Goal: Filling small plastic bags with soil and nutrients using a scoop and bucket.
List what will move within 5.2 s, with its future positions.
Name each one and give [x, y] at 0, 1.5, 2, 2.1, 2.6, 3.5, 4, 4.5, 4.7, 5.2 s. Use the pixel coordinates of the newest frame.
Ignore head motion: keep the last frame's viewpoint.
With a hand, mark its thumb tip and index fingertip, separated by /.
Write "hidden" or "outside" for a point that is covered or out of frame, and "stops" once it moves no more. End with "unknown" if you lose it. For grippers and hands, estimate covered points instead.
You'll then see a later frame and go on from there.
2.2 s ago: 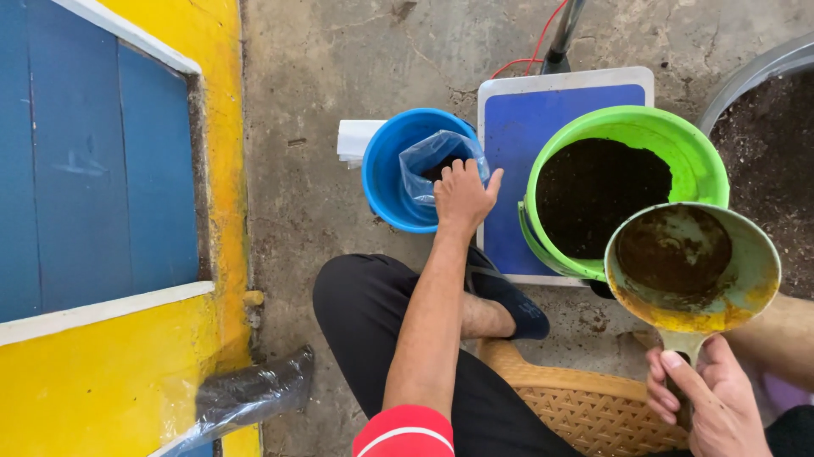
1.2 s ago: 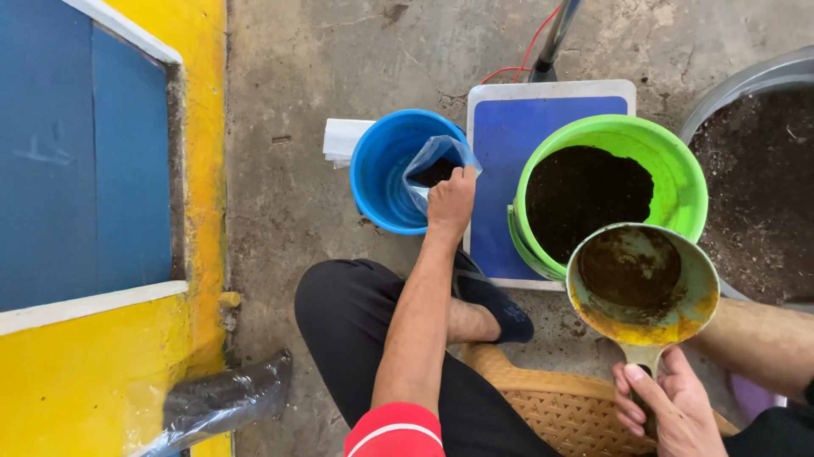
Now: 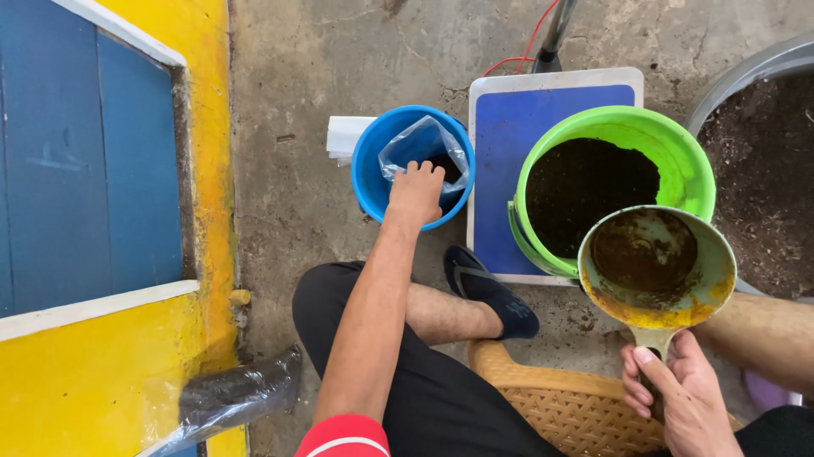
stained pale green scoop: [656, 269] [575, 211] [575, 220] [573, 220] [584, 210] [556, 179] stops
open clear plastic bag with soil: [426, 156] [428, 160] [428, 160] [428, 160] [428, 160] [431, 170] [434, 162] [437, 174] [444, 171] [440, 157]
green bucket of soil: [613, 190] [604, 195] [608, 190] [607, 187] [603, 182] [585, 176] stops
left hand: [431, 201]/[440, 175] [529, 200]/[510, 188] [533, 203]/[516, 192] [534, 204]/[518, 193] [531, 198]/[515, 190] [403, 154]/[368, 156] [394, 149]/[394, 150] [404, 158]/[403, 162] [403, 155]/[406, 153] [414, 145]/[400, 131]
right hand: [640, 351]/[645, 330] [641, 189]/[611, 188] [608, 178]/[597, 168] [619, 182]/[610, 171] [618, 248]/[625, 246] [455, 144]/[488, 119] [480, 155]/[479, 154] [485, 161]/[481, 170] [503, 165]/[499, 175] [464, 162]/[486, 132]

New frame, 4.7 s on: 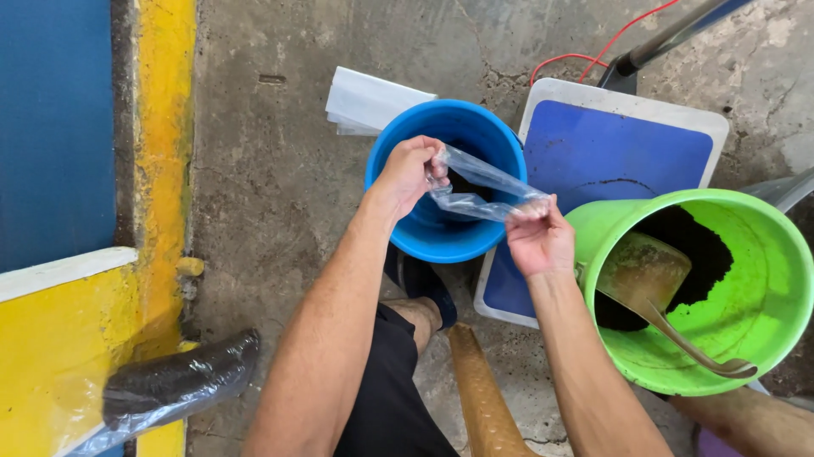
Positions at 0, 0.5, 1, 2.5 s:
open clear plastic bag with soil: [483, 185] [493, 180] [478, 156] [505, 181]
left hand: [436, 151]/[442, 151] [460, 151]/[447, 128] [479, 169]/[483, 166] [494, 138]/[500, 114]
right hand: [557, 195]/[551, 211] [525, 198]/[566, 167] [500, 193]/[495, 188] [498, 243]/[531, 144]

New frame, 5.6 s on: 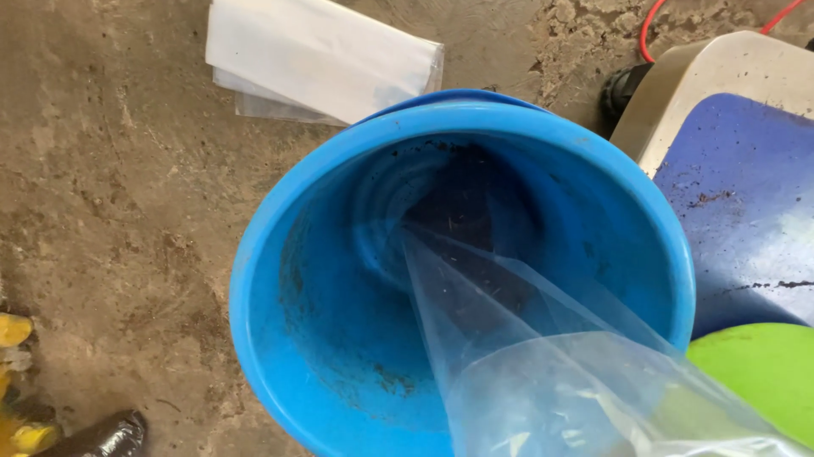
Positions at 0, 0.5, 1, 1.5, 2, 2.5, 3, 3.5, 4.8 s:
stained pale green scoop: hidden hidden [786, 384] outside outside hidden hidden hidden hidden
open clear plastic bag with soil: [547, 343] [547, 343] [547, 343] [728, 304] [652, 273] [657, 300] [632, 314] [587, 304] [539, 300]

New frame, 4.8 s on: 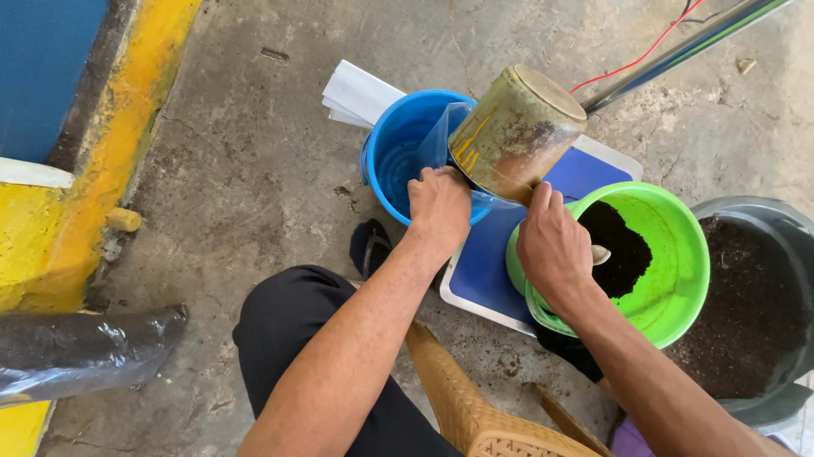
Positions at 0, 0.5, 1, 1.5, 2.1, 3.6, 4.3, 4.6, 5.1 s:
stained pale green scoop: [518, 133] [648, 191] [673, 292] [622, 279] [607, 241] [568, 268] [585, 278] [616, 297] [650, 272]
open clear plastic bag with soil: [445, 150] [470, 156] [478, 173] [478, 173] [478, 173] [478, 173] [476, 172] [470, 167] [462, 162]
green bucket of soil: [614, 265] [614, 265] [634, 274] [619, 271] [624, 249] [611, 272] [601, 276] stops
left hand: [449, 212]/[447, 192] [454, 204]/[453, 188] [591, 260]/[564, 243] [561, 255]/[550, 239] [573, 268]/[557, 255] [584, 229]/[561, 207] [477, 182]/[469, 164] [463, 204]/[469, 177] [449, 199]/[449, 196]
right hand: [532, 219]/[541, 203] [617, 277]/[644, 271] [644, 339]/[651, 331] [574, 270]/[566, 266] [559, 258]/[596, 254] [580, 298]/[592, 303] [624, 294]/[614, 308] [654, 328]/[634, 331] [684, 319]/[661, 326]

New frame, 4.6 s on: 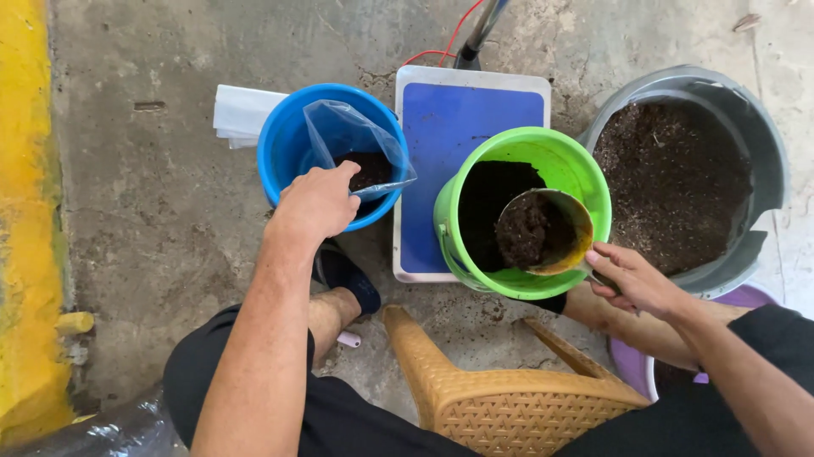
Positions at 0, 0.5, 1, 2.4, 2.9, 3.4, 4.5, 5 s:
stained pale green scoop: [546, 232] [565, 202] [474, 131] [384, 113] [369, 112] [366, 122] [360, 127] [416, 66]
open clear plastic bag with soil: [360, 151] [357, 144] [358, 147] [347, 143] [338, 145] [329, 148] [322, 150] [346, 155]
left hand: [352, 200]/[353, 167] [348, 193]/[350, 189] [349, 192]/[350, 189] [346, 192]/[329, 174] [345, 195]/[336, 183] [345, 204]/[339, 190] [343, 206]/[339, 191] [337, 205]/[329, 194]
right hand: [585, 253]/[572, 260] [605, 240]/[589, 251] [516, 212]/[511, 184] [422, 200]/[428, 166] [426, 205]/[415, 158] [423, 209]/[413, 169] [421, 211]/[409, 177] [415, 153]/[440, 139]

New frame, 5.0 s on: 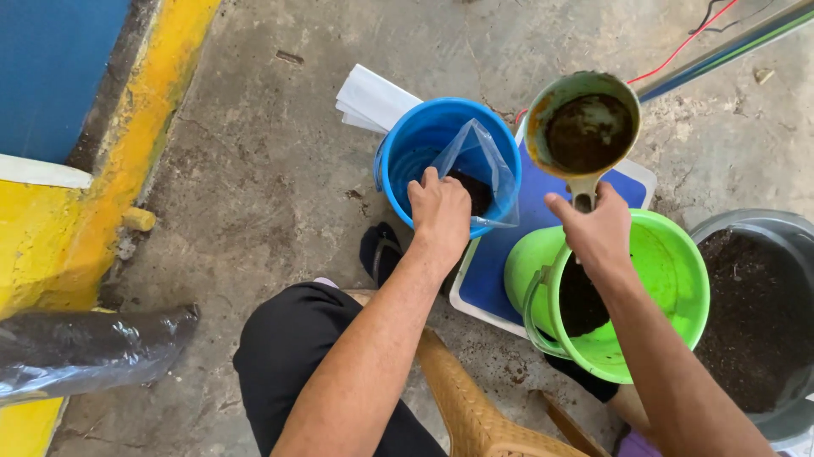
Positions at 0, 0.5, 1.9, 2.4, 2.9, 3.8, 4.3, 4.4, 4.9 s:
stained pale green scoop: [582, 126] [534, 107] [753, 157] [618, 330] [592, 302] [576, 282] [580, 270] [580, 277] [576, 281]
open clear plastic bag with soil: [477, 176] [475, 184] [505, 198] stops
left hand: [449, 217]/[444, 204] [450, 200]/[450, 199] [596, 222]/[547, 239] [575, 256]/[560, 249] [574, 257]/[562, 249] stops
right hand: [549, 199]/[571, 195] [502, 182]/[532, 168] [687, 223]/[720, 213] [698, 394]/[677, 349] [659, 308]/[649, 276] [622, 272]/[612, 252] [618, 311]/[622, 292] [608, 322]/[619, 301] [590, 342]/[595, 348]

